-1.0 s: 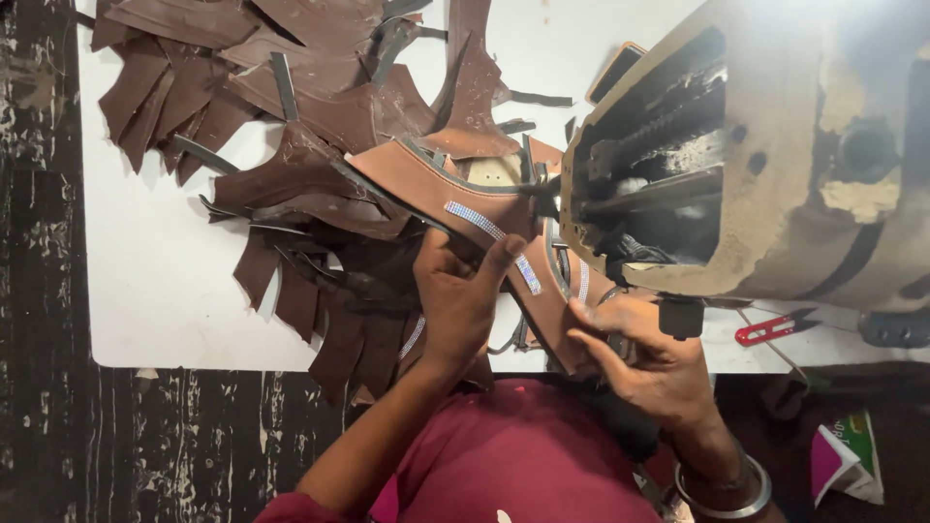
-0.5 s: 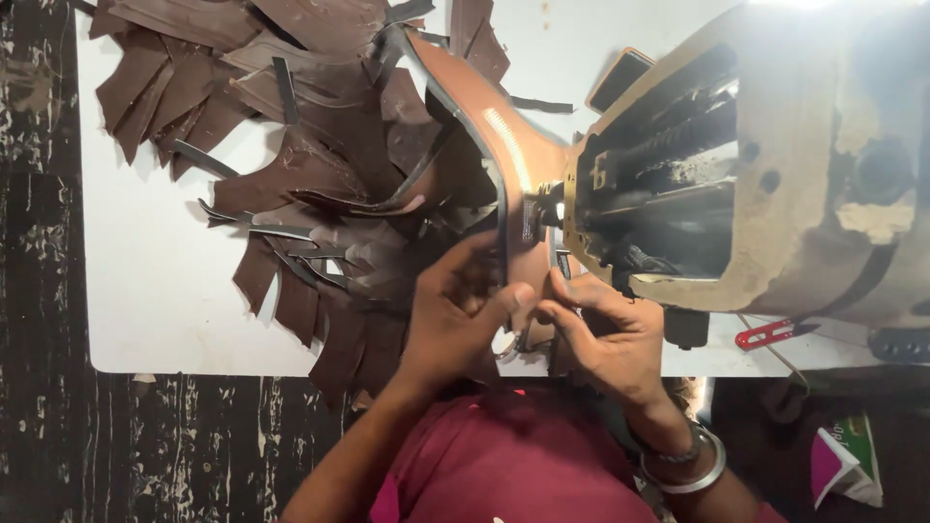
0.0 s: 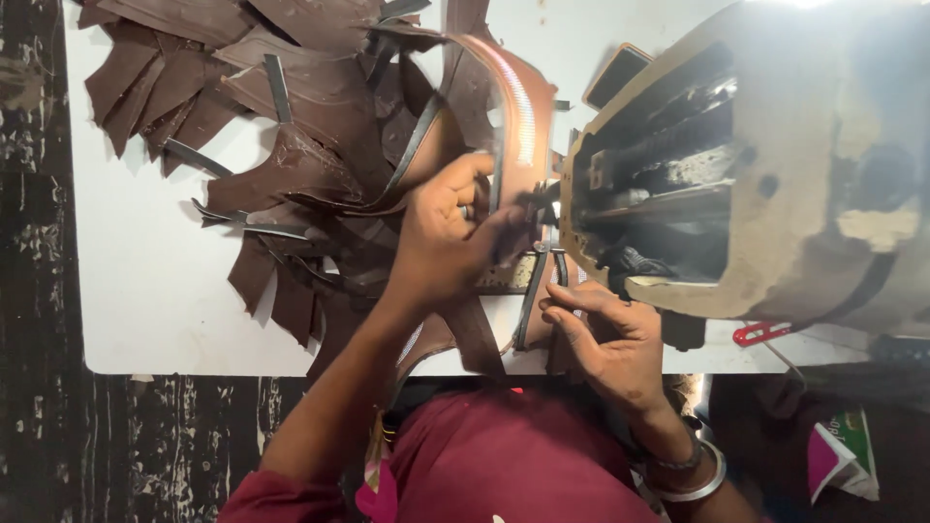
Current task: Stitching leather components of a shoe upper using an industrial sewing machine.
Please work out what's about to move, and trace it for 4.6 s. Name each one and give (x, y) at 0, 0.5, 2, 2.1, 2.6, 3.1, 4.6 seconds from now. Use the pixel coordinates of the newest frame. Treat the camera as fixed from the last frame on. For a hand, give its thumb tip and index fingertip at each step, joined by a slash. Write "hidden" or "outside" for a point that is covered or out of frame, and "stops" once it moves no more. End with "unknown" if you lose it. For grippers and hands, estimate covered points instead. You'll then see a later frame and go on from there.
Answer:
brown leather upper piece with reflective strip: (520, 123) (413, 207) (313, 164) stops
brown leather upper piece with reflective strip: hidden hidden (520, 247) (518, 239) (518, 183) (520, 143) (478, 121)
left hand: (519, 218)/(517, 182) (513, 222)/(512, 210) (513, 275)/(496, 210) (515, 285)/(492, 225) (512, 256)/(447, 173) (521, 215)/(523, 166) (515, 252)/(478, 200)
right hand: (556, 313)/(552, 288) (502, 309)/(503, 280) (548, 335)/(551, 329) (553, 321)/(555, 308) (535, 309)/(541, 298) (547, 280)/(564, 257) (569, 345)/(565, 311)

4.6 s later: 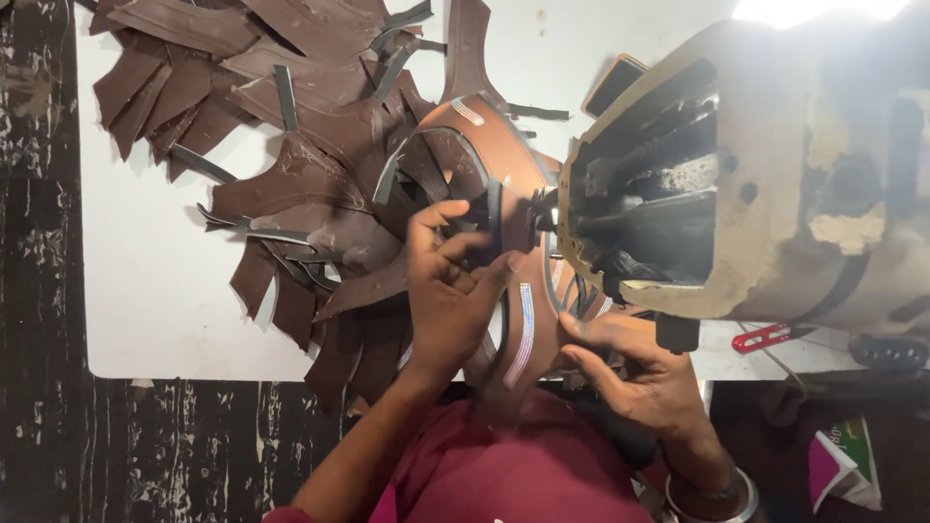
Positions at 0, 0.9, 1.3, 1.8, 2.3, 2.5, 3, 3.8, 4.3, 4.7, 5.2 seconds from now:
brown leather upper piece with reflective strip: (480, 134) (480, 134) (480, 134) (480, 134) (416, 140) (395, 130) (428, 144) stops
brown leather upper piece with reflective strip: (523, 320) (545, 173) (503, 170) (495, 267) (412, 277) (393, 273) (426, 321) (402, 300) (411, 324) stops
red thread snips: (763, 338) (763, 338) (763, 338) (778, 347) (844, 335) (844, 408) hidden hidden hidden hidden hidden
left hand: (516, 261)/(480, 209) (527, 215)/(543, 147) (507, 219)/(509, 175) (499, 308)/(486, 259) (374, 259)/(395, 241) (391, 265)/(394, 221) (415, 299)/(474, 310) (434, 294)/(355, 275) (562, 330)/(562, 320) (574, 305)/(584, 273) (622, 307)/(619, 289)
right hand: (569, 352)/(566, 319) (588, 302)/(582, 272) (775, 312)/(783, 304) (805, 343)/(810, 319) (862, 352)/(864, 351) (856, 364)/(856, 353) (630, 272)/(623, 276) (549, 304)/(571, 303) (640, 279)/(642, 279) (643, 282)/(646, 281) (645, 296)/(640, 289)

